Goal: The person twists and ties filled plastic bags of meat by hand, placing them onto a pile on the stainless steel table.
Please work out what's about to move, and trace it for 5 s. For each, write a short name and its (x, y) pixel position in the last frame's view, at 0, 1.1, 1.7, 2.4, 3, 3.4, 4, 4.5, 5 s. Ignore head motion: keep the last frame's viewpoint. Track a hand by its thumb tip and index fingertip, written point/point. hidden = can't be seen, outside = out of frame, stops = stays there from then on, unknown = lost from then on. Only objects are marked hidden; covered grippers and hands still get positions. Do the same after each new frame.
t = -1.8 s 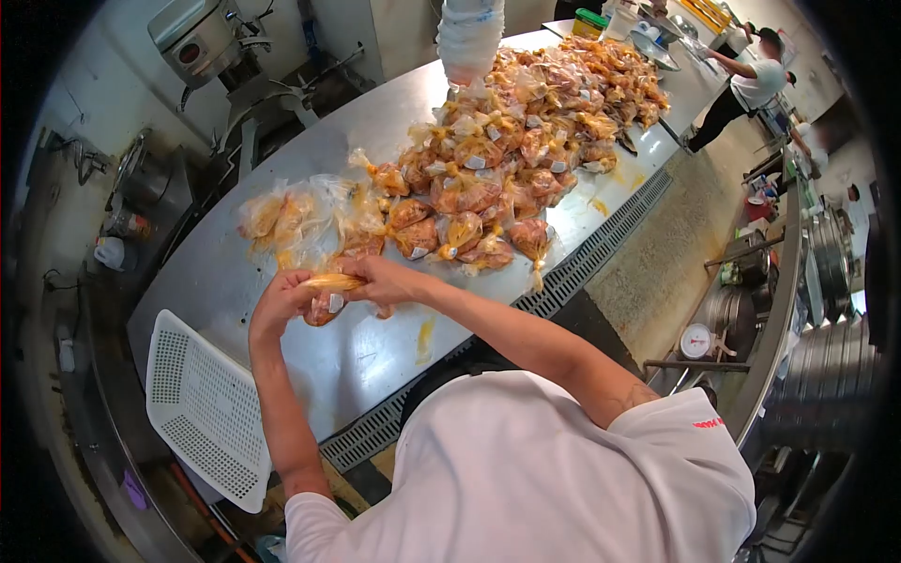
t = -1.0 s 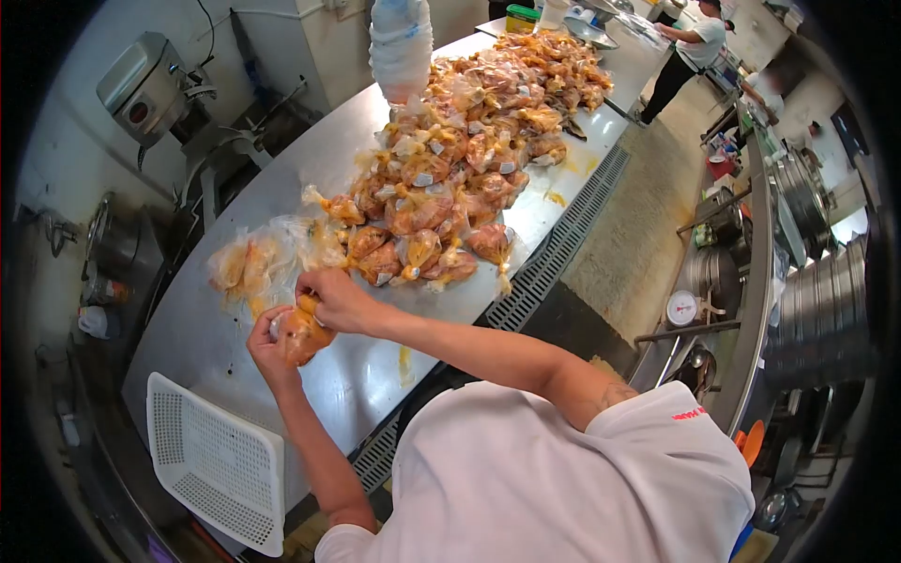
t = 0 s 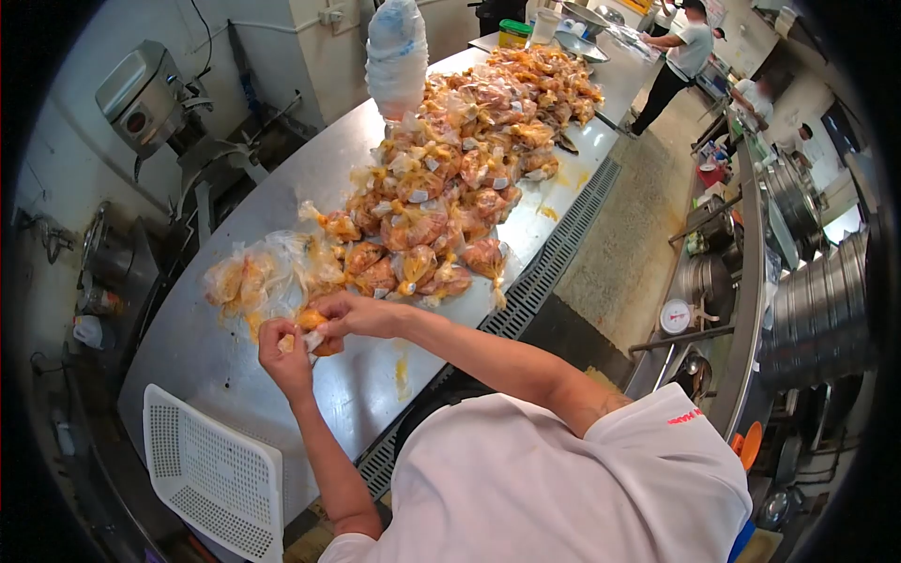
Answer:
clear bag of marinated meat: hidden (293, 342) (292, 348) (323, 320) (316, 312) (300, 309) (332, 308) (372, 266) hidden
left hand: (301, 332)/(290, 332) (281, 329)/(272, 321) (293, 336)/(275, 337) (266, 327)/(248, 308) (314, 340)/(327, 340) (314, 316)/(301, 297) (323, 313)/(321, 302) (357, 294)/(348, 291) (299, 279)/(293, 284)
right hand: (319, 343)/(312, 339) (342, 319)/(323, 302) (291, 315)/(289, 310) (317, 318)/(308, 309) (315, 299)/(311, 288) (315, 303)/(311, 296) (334, 308)/(335, 305) (391, 257)/(386, 245) (340, 283)/(315, 257)

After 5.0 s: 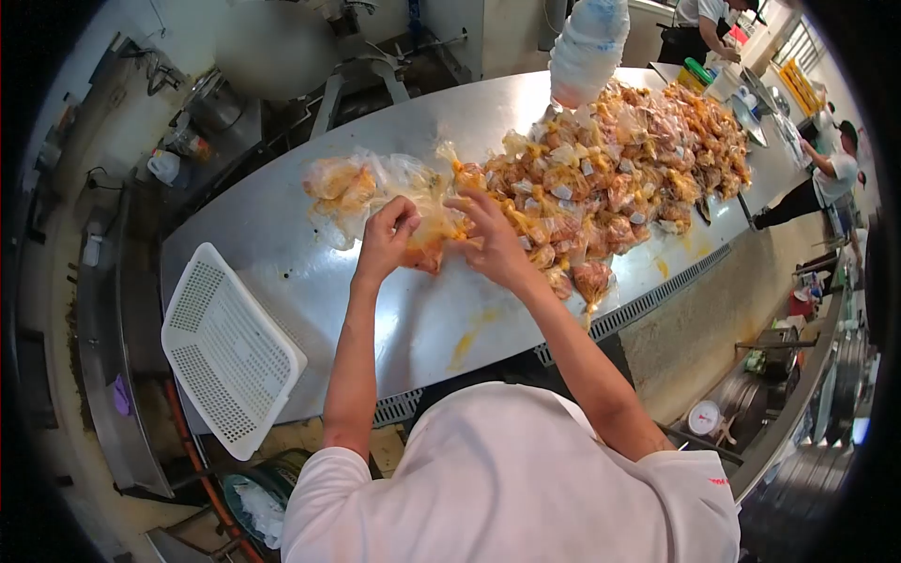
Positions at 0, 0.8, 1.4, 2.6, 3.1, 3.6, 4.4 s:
clear bag of marinated meat: (425, 239) (397, 254) (450, 238) (411, 264) (409, 258) (453, 267) hidden
left hand: (419, 218)/(411, 220) (389, 242)/(377, 218) (418, 228)/(369, 177) (422, 304)/(438, 291) (414, 268)/(400, 239) (451, 283)/(448, 270) (393, 197)/(388, 190)
right hand: (460, 243)/(450, 206) (422, 233)/(417, 227) (428, 219)/(419, 214) (409, 258)/(416, 251) (416, 252)/(414, 245) (453, 279)/(452, 270) (535, 220)/(534, 202)

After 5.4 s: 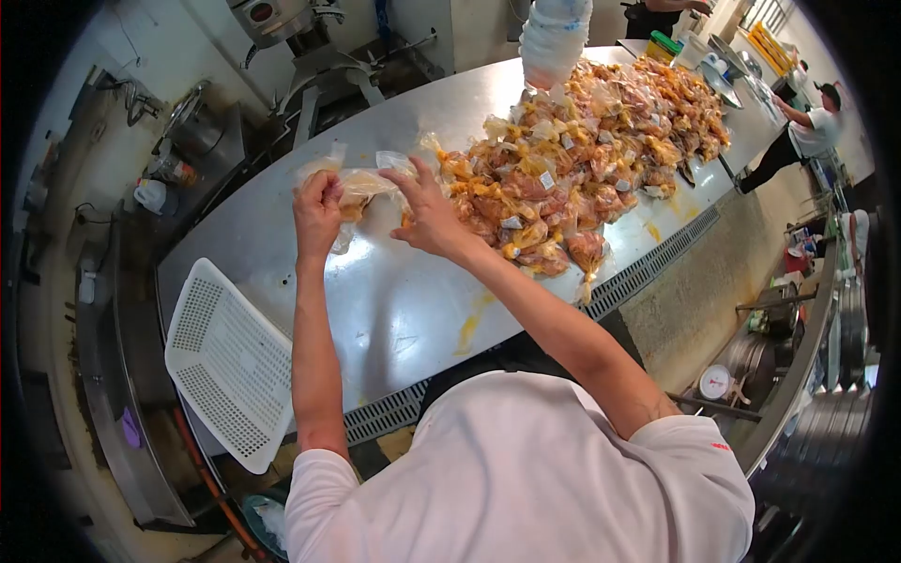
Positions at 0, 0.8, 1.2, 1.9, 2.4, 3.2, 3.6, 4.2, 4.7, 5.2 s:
clear bag of marinated meat: (353, 194) (454, 249) (463, 248) (631, 366) (646, 429) (583, 384) (497, 297) (502, 185) hidden hidden
clear bag of marinated meat: (321, 180) (321, 180) (321, 180) (321, 180) (321, 180) (321, 180) (321, 180) (321, 180) (315, 156) (426, 237)
left hand: (339, 186)/(336, 181) (454, 261)/(451, 254) (484, 249)/(473, 234) (642, 400)/(664, 390) (649, 443)/(644, 445) (573, 364)/(569, 363) (524, 321)/(519, 317) (340, 206)/(330, 202) (288, 139)/(288, 139) (386, 228)/(382, 216)
right hand: (396, 225)/(393, 175) (420, 288)/(426, 243) (462, 287)/(467, 278) (626, 394)/(623, 390) (666, 444)/(662, 443) (589, 392)/(580, 380) (500, 307)/(507, 288) (496, 195)/(489, 169) (477, 175)/(473, 141) (438, 208)/(432, 201)

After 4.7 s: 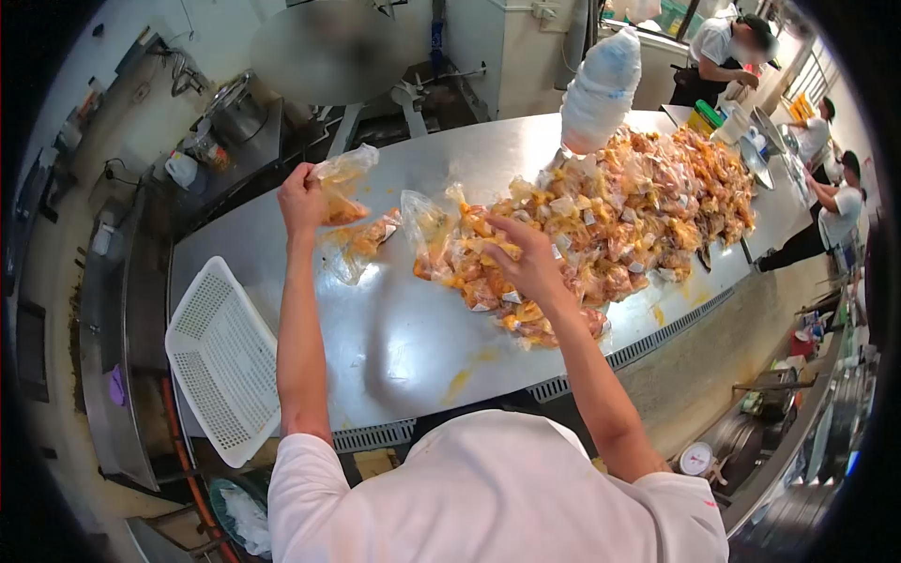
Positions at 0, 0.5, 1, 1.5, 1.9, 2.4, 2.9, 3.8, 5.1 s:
clear bag of marinated meat: (339, 190) (431, 295) (450, 278) (460, 290) (450, 295) (431, 305) (448, 294) (533, 254) hidden
clear bag of marinated meat: (363, 242) (363, 242) (363, 242) (363, 242) (363, 242) (363, 242) (363, 242) (358, 242) (435, 306)
left hand: (315, 171)/(315, 170) (393, 280)/(392, 268) (474, 271)/(465, 261) (454, 303)/(470, 275) (429, 307)/(418, 311) (437, 288)/(442, 285) (429, 277)/(420, 269) (356, 251)/(330, 258) (427, 304)/(421, 291)
right hand: (488, 249)/(491, 215) (445, 275)/(440, 268) (441, 307)/(442, 276) (465, 296)/(462, 292) (468, 308)/(468, 297) (434, 304)/(431, 302) (451, 289)/(447, 285) (551, 255)/(551, 235) (433, 286)/(436, 280)

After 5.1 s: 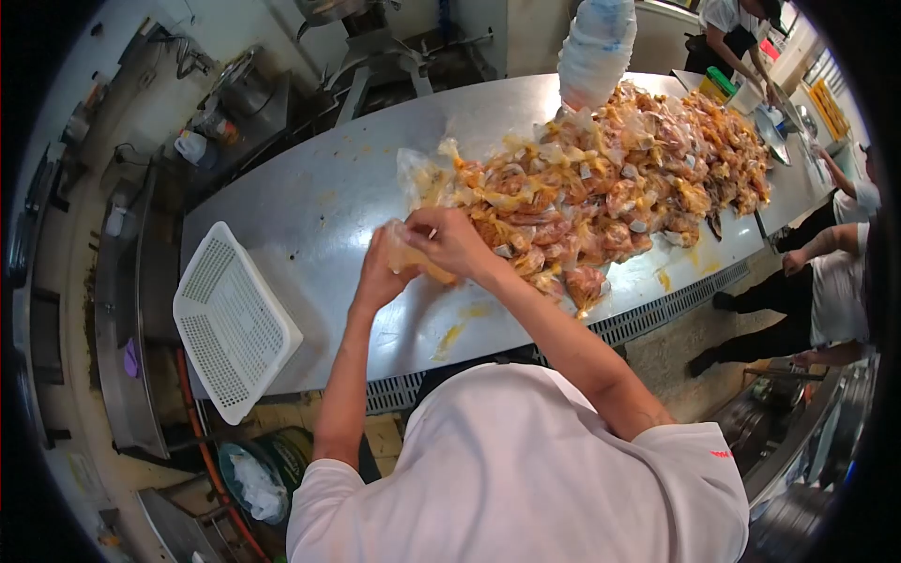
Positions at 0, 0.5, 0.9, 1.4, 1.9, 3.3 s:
clear bag of marinated meat: (418, 256) (478, 241) (429, 236) (435, 270) (452, 272) (440, 271)
left hand: (410, 253)/(403, 240) (456, 241)/(447, 234) (424, 238)/(386, 219) (347, 237)/(330, 232) (415, 295)/(409, 296) (441, 275)/(433, 270)
right hand: (410, 233)/(413, 227) (434, 277)/(429, 244) (429, 263)/(418, 259) (432, 278)/(430, 279) (452, 263)/(448, 257) (440, 282)/(437, 267)

